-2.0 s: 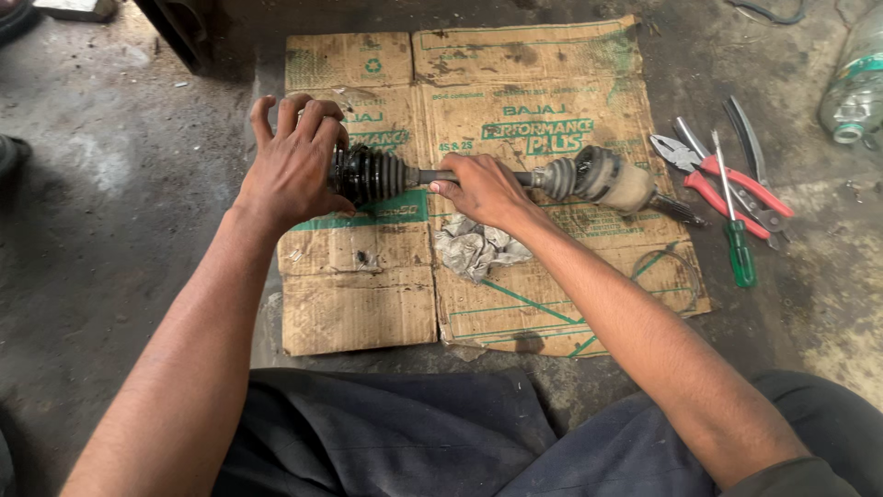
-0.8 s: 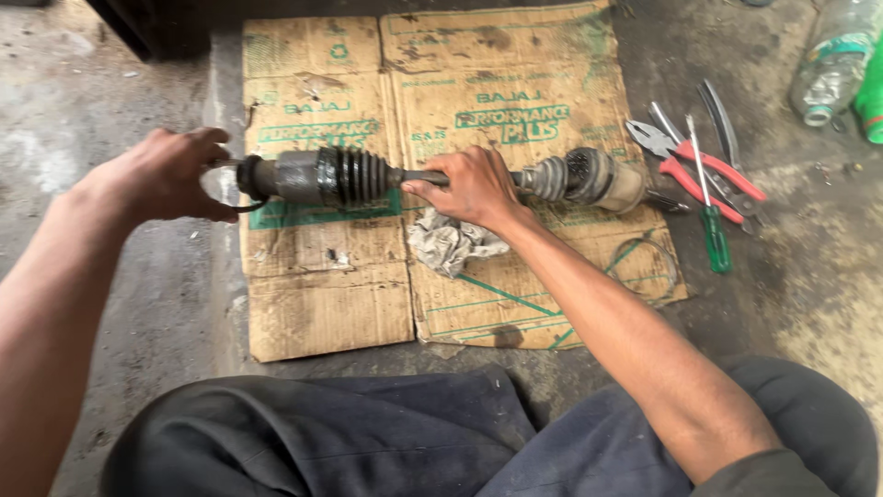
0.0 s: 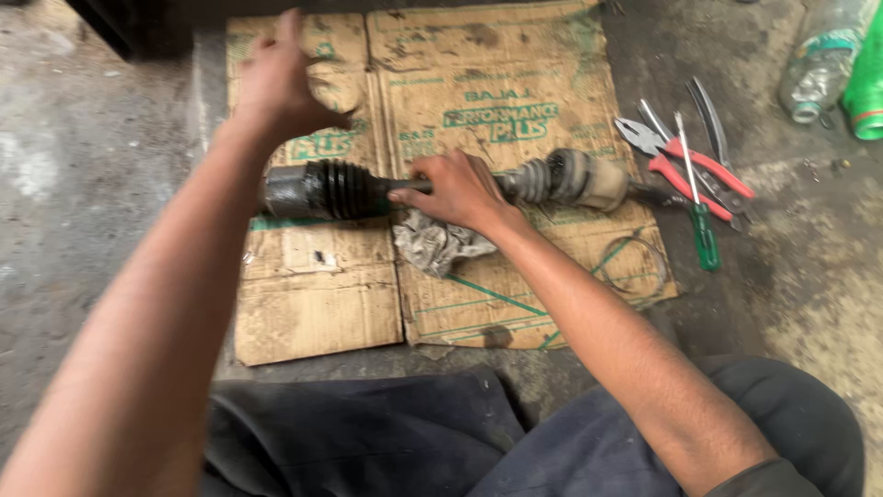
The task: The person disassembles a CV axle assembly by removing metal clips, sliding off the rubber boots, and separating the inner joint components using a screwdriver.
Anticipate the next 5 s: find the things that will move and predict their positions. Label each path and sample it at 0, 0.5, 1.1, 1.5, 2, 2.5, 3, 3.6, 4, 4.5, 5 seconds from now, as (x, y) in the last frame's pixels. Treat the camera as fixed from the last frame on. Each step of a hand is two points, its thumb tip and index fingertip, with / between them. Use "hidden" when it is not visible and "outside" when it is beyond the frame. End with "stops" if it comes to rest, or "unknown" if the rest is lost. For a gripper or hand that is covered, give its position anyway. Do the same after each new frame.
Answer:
CV axle shaft with rubber boots: (407, 188) (413, 180) (413, 180) (413, 180) (413, 180) (405, 182) (394, 171) (396, 171) (397, 177) (403, 179) (404, 175)
beige joint housing with splined stub: (607, 185) (607, 174) (607, 174) (607, 174) (607, 174) (599, 175) (587, 171) (590, 172) (585, 177) (591, 179) (605, 182)
metal boot clamp ring: (331, 90) (510, 92) (533, 97) (553, 29) (570, 68) stops
metal boot clamp ring: (633, 268) (633, 268) (683, 183) (634, 102) (584, 91) (579, 79) stops
green-handled screwdriver: (695, 196) (695, 196) (695, 196) (695, 196) (695, 196) (695, 196) (695, 196) (695, 196) (695, 196) (695, 196) (723, 150)
left hand: (350, 129)/(286, 9) (529, 131)/(475, 35) (550, 129)/(496, 41) (578, 60)/(505, 9) (415, 145)/(397, 89) (554, 193)/(579, 126) (545, 197)/(564, 159) (562, 190)/(567, 132) (554, 199)/(554, 161) (558, 212)/(559, 161) (566, 214)/(573, 152)
right hand: (396, 199)/(418, 184) (629, 145)/(630, 158) (677, 159)/(681, 162) (614, 73)/(623, 82) (613, 107)/(613, 81) (591, 213)/(590, 146) (577, 208)/(593, 162) (585, 197)/(597, 166) (574, 200)/(588, 170) (580, 215)/(585, 171) (707, 177)/(717, 167)

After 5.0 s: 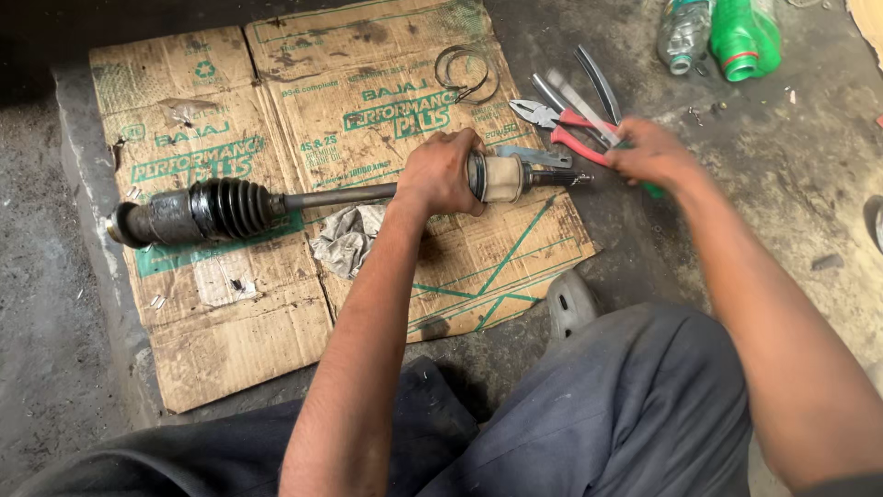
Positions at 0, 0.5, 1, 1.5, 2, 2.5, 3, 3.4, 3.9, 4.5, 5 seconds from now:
CV axle shaft with rubber boots: (310, 199) (313, 198) (308, 194) (310, 191) (304, 185) (302, 182) (307, 182) (315, 179) (303, 178) (307, 187) (306, 192)
beige joint housing with splined stub: (506, 177) (505, 174) (507, 171) (505, 172) (501, 164) (500, 162) (506, 165) (498, 159) (497, 158) (497, 170) (499, 178)
green-handled screwdriver: (607, 133) (563, 199) (556, 203) (556, 194) (553, 158) (580, 158) (587, 216) stops
left hand: (478, 212)/(475, 152) (485, 217)/(471, 149) (469, 211)/(459, 165) (467, 209)/(456, 144) (472, 204)/(445, 140) (473, 201)/(445, 147) (485, 172)/(475, 133) (472, 183)/(472, 155) (470, 185)/(470, 149) (471, 171)/(470, 157) (475, 180)/(472, 160)
right hand: (603, 157)/(611, 147) (572, 204)/(571, 194) (567, 209)/(572, 207) (563, 206)/(567, 198) (560, 165)/(573, 164) (553, 169)/(579, 172) (572, 195)/(580, 173) (489, 202)/(493, 142) (507, 169)/(499, 122) (517, 179)/(500, 144) (518, 181)/(503, 154)

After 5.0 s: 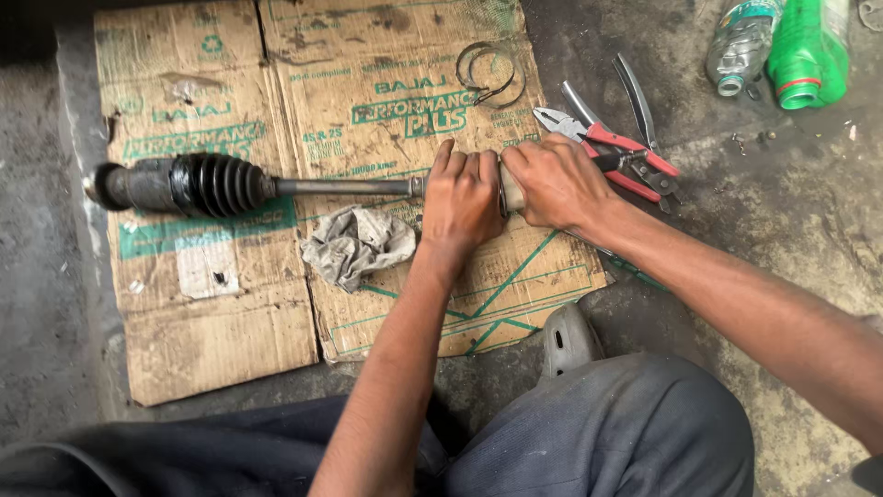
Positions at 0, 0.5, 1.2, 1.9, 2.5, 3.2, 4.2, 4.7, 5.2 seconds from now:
CV axle shaft with rubber boots: (301, 186) (301, 178) (304, 187) (281, 174) (276, 174) (268, 180) (249, 163) (230, 164) (208, 175)
beige joint housing with splined stub: (515, 186) (520, 181) (523, 196) (501, 137) (497, 148) (498, 140) (452, 61) (447, 108) (419, 109)
green-handled screwdriver: (602, 250) (602, 250) (602, 250) (602, 250) (602, 250) (691, 213) (626, 146) (532, 160) (496, 170)
left hand: (487, 188)/(485, 166) (486, 220)/(470, 147) (452, 229)/(427, 184) (402, 147)/(398, 130) (481, 198)/(466, 141) (507, 144)/(510, 131) (486, 72)/(465, 48) (473, 140)/(462, 117) (437, 143)/(425, 107)
right hand: (534, 193)/(520, 163) (524, 216)/(521, 172) (532, 211)/(515, 172) (492, 180)/(498, 118) (577, 211)/(591, 182) (701, 261)/(708, 241) (594, 185)/(600, 138) (530, 192)/(512, 160) (489, 204)/(477, 172)

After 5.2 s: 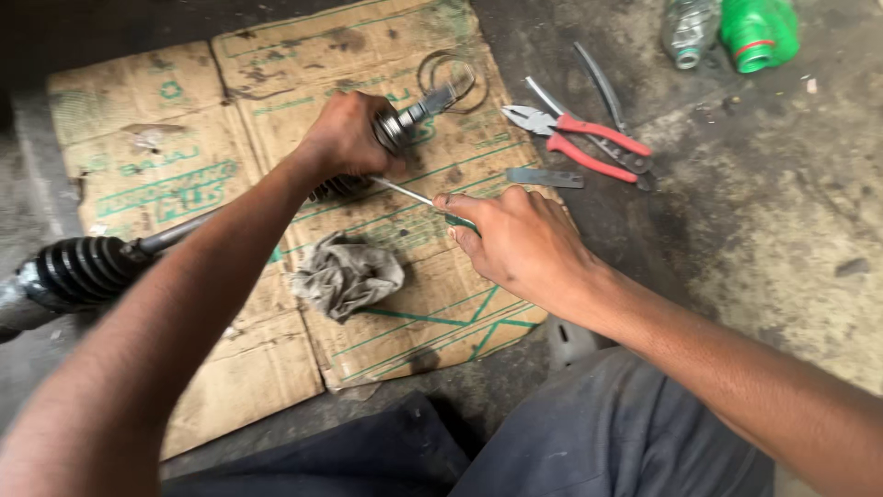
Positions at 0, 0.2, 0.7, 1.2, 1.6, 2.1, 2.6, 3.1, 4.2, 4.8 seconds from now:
beige joint housing with splined stub: (379, 137) (368, 137) (367, 136) (361, 122) (367, 131) (354, 137) (359, 147) (363, 136) (366, 130) (369, 149)
green-handled screwdriver: (441, 208) (433, 178) (427, 166) (416, 198) (429, 149) (419, 191) (411, 156) (420, 144) (424, 124) (394, 116)
left hand: (402, 168)/(387, 133) (399, 166)/(378, 119) (391, 153)/(373, 120) (388, 127)/(364, 125) (386, 140)/(369, 118) (398, 135)/(369, 126) (412, 138)/(385, 143) (408, 119)/(385, 139) (401, 96)/(378, 128) (393, 103)/(371, 137)
right hand: (451, 230)/(436, 200) (453, 195)/(442, 173) (471, 173)/(434, 164) (469, 234)/(424, 194) (470, 162)/(445, 152) (484, 209)/(426, 193) (449, 173)/(428, 162) (451, 158)/(431, 150) (435, 125)/(472, 101) (404, 114)/(436, 76)

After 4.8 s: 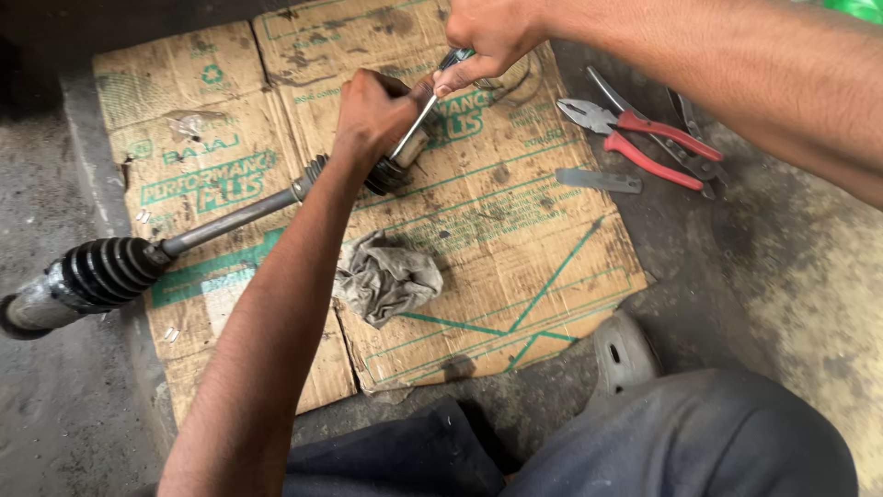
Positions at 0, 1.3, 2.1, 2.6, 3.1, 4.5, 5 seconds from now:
CV axle shaft with rubber boots: (207, 232) (206, 229) (205, 239) (203, 237) (210, 247) (202, 275) (222, 262)
beige joint housing with splined stub: (404, 133) (409, 116) (400, 121) (404, 125) (405, 124) (433, 107) (517, 159)
green-handled screwdriver: (435, 98) (482, 136) (455, 126) (449, 121) (480, 144) (492, 277) (682, 221)
left hand: (433, 81)/(406, 119) (441, 105)/(416, 117) (447, 98)/(416, 108) (452, 101)/(416, 108) (454, 93)/(412, 105) (486, 91)/(409, 91) (571, 190)/(552, 121)
right hand: (444, 94)/(482, 49) (481, 154)/(552, 127) (464, 132)/(530, 86) (454, 139)/(496, 96) (471, 168)/(540, 138) (492, 301)/(494, 276) (697, 248)/(682, 217)

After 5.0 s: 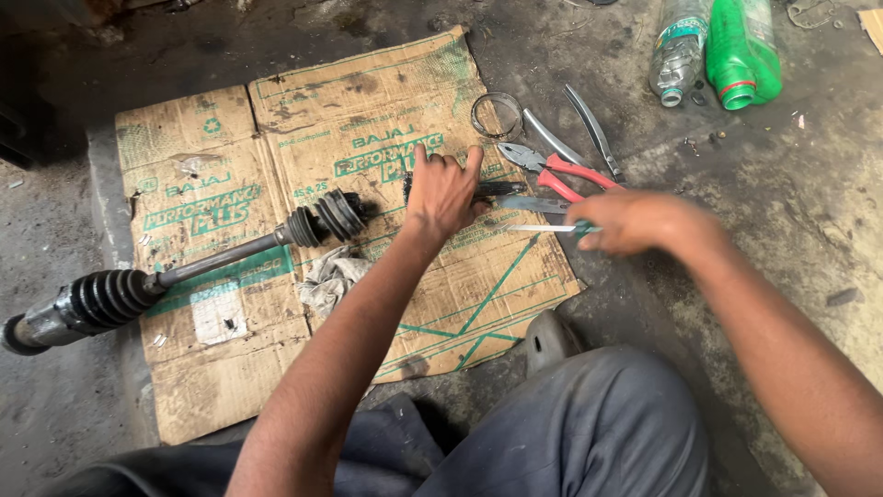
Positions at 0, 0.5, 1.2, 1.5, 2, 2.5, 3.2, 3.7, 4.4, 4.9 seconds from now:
CV axle shaft with rubber boots: (197, 266) (181, 291) (197, 273) (232, 224) (267, 225) (272, 234) (324, 218) (343, 201) (357, 201) (330, 201)
green-handled screwdriver: (566, 228) (472, 244) (427, 293) stops
crumpled grey rag: (333, 280) (333, 280) (338, 330) (342, 330) (333, 338) (325, 350) stops
left hand: (483, 210)/(462, 158) (312, 240)/(295, 188) (238, 255)/(248, 253) (259, 216)/(275, 197) (268, 254)/(242, 228) (248, 293)/(196, 234) (332, 273)/(277, 215) (307, 284)/(278, 255) (336, 310)/(311, 299) (338, 313)/(322, 315)
right hand: (581, 249)/(571, 227) (504, 254)/(481, 232) (349, 366)/(319, 333) (355, 361)/(332, 328) (354, 361)/(330, 325) (374, 274)/(379, 242) (448, 227)/(436, 176) (370, 180)/(373, 189) (396, 137)/(377, 165) (356, 137)/(346, 164)

